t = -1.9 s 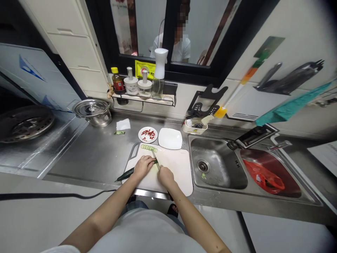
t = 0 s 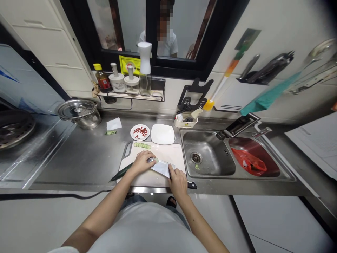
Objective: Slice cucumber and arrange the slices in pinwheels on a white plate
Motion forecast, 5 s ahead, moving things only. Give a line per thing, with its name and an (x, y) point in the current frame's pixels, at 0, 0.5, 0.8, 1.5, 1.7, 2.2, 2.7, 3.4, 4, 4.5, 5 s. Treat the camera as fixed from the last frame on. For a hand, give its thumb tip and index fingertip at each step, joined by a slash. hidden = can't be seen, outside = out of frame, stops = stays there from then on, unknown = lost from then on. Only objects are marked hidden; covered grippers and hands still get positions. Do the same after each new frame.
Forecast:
kitchen cleaver with black handle: (168, 172) (169, 173) (171, 172) (169, 171) (169, 172) (170, 170) (170, 165) (170, 162) stops
long dark green cucumber: (131, 167) (130, 168) (130, 168) (130, 168) (130, 168) (130, 166) (130, 165) (112, 154) (113, 153) (115, 156) (115, 156)
round cucumber slice: (156, 160) (152, 150) stops
left hand: (155, 160)/(156, 159) (151, 150)/(151, 150) (149, 148)/(150, 147) (149, 147)/(149, 149) (149, 149)/(149, 149) (142, 165)/(141, 157) (138, 163)/(139, 156) (120, 149)/(116, 145) (120, 147)/(115, 143) (149, 149)/(149, 146) (150, 147)/(152, 146)
right hand: (172, 177)/(170, 165) (173, 178)/(172, 167) (175, 177)/(174, 167) (174, 177)/(172, 168) (174, 176)/(172, 168) (174, 175)/(173, 167) (173, 169)/(174, 171) stops

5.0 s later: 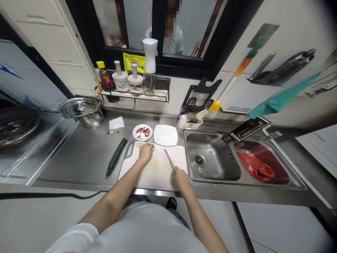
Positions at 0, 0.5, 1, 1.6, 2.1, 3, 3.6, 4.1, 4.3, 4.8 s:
kitchen cleaver with black handle: (172, 164) (172, 164) (170, 166) (162, 175) (161, 173) (159, 172) (158, 171) (159, 170) (160, 170) (161, 168)
round cucumber slice: (154, 149) (153, 157) (148, 160) stops
left hand: (153, 149)/(154, 148) (150, 156)/(151, 155) (145, 157)/(147, 155) stops
right hand: (175, 171)/(175, 172) (176, 171)/(175, 172) (174, 170)/(174, 172) (167, 180)/(167, 179) (168, 180)/(165, 178) (166, 179)/(163, 176) (165, 178)/(162, 176) (165, 179)/(162, 176) (166, 178)/(164, 174) (168, 171)/(165, 170)

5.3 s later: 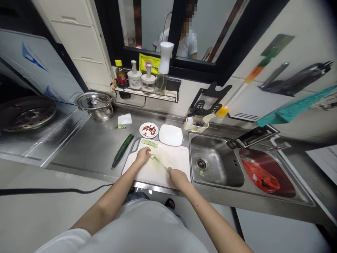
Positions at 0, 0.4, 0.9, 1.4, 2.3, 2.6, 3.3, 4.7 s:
kitchen cleaver with black handle: (165, 168) (171, 171) stops
round cucumber slice: (153, 157) (154, 157) (151, 154) (144, 147) hidden hidden hidden hidden
round cucumber slice: (156, 145) (156, 145) (156, 145) (156, 145) (156, 145) (156, 145) (156, 146) (154, 155)
left hand: (149, 154)/(150, 152) (152, 156)/(152, 155) (148, 153)/(150, 152) (141, 146)/(143, 146) (146, 152)/(146, 151) (146, 153)/(147, 151) (154, 146)/(155, 144) (151, 152)/(154, 152)

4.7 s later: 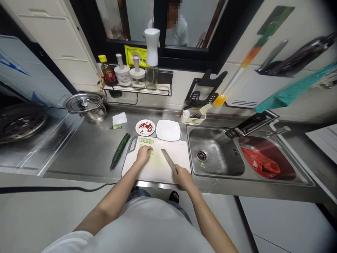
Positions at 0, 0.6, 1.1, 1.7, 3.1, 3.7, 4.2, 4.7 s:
kitchen cleaver with black handle: (172, 164) (164, 166) (163, 164) (161, 161) (161, 160) (163, 163) (166, 168) (168, 169)
round cucumber slice: (152, 152) (152, 152) (152, 152) (152, 152) (152, 152) (152, 152) (153, 152) (145, 151)
left hand: (150, 149)/(153, 149) (149, 148)/(150, 148) (149, 148)/(150, 148) (149, 148)/(150, 148) (149, 148)/(150, 148) (149, 148)/(150, 149) (150, 151)/(152, 151) (143, 150)/(143, 151)
right hand: (176, 168)/(175, 170) (169, 171)/(168, 171) (169, 170)/(166, 170) (168, 169)/(165, 167) (168, 166)/(166, 165) (170, 170)/(168, 169) (172, 174)/(170, 174) (172, 173)/(170, 174)

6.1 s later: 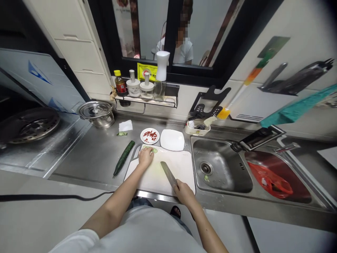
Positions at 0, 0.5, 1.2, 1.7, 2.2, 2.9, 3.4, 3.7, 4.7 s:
kitchen cleaver with black handle: (172, 180) (176, 182) (171, 179) (168, 181) (166, 178) (165, 174) stops
round cucumber slice: (155, 150) (156, 151) (156, 163) stops
left hand: (152, 153)/(153, 150) (155, 150)/(156, 149) (152, 162)/(155, 159) (151, 160)/(153, 157) stops
right hand: (176, 185)/(174, 186) (179, 186)/(178, 188) (177, 186)/(175, 185) (174, 187)/(172, 185) (173, 187)/(170, 183) (171, 182)/(168, 179) (171, 182)/(168, 179) (173, 178)/(169, 177) (173, 177)/(170, 177)

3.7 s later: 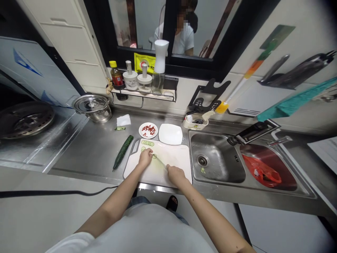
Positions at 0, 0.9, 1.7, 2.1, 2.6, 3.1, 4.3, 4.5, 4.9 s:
kitchen cleaver with black handle: (164, 165) (165, 165) (165, 167) (170, 167) (173, 164) stops
round cucumber slice: (154, 157) (154, 157) (154, 157) (155, 156) (152, 155) (143, 153) hidden hidden hidden
round cucumber slice: (152, 144) (152, 144) (152, 144) (152, 144) (152, 144) (152, 144) (152, 144) (152, 146) (155, 156)
left hand: (150, 154)/(152, 152) (149, 154)/(152, 152) (149, 153)/(152, 152) (152, 156)/(153, 155) (151, 154)/(150, 155) (140, 152)/(141, 152) (151, 145)/(152, 143) (151, 146)/(152, 145) (156, 153)/(157, 155)
right hand: (171, 171)/(168, 169) (171, 170)/(168, 169) (172, 171)/(169, 171) (175, 172)/(174, 173) (177, 168)/(176, 169) stops

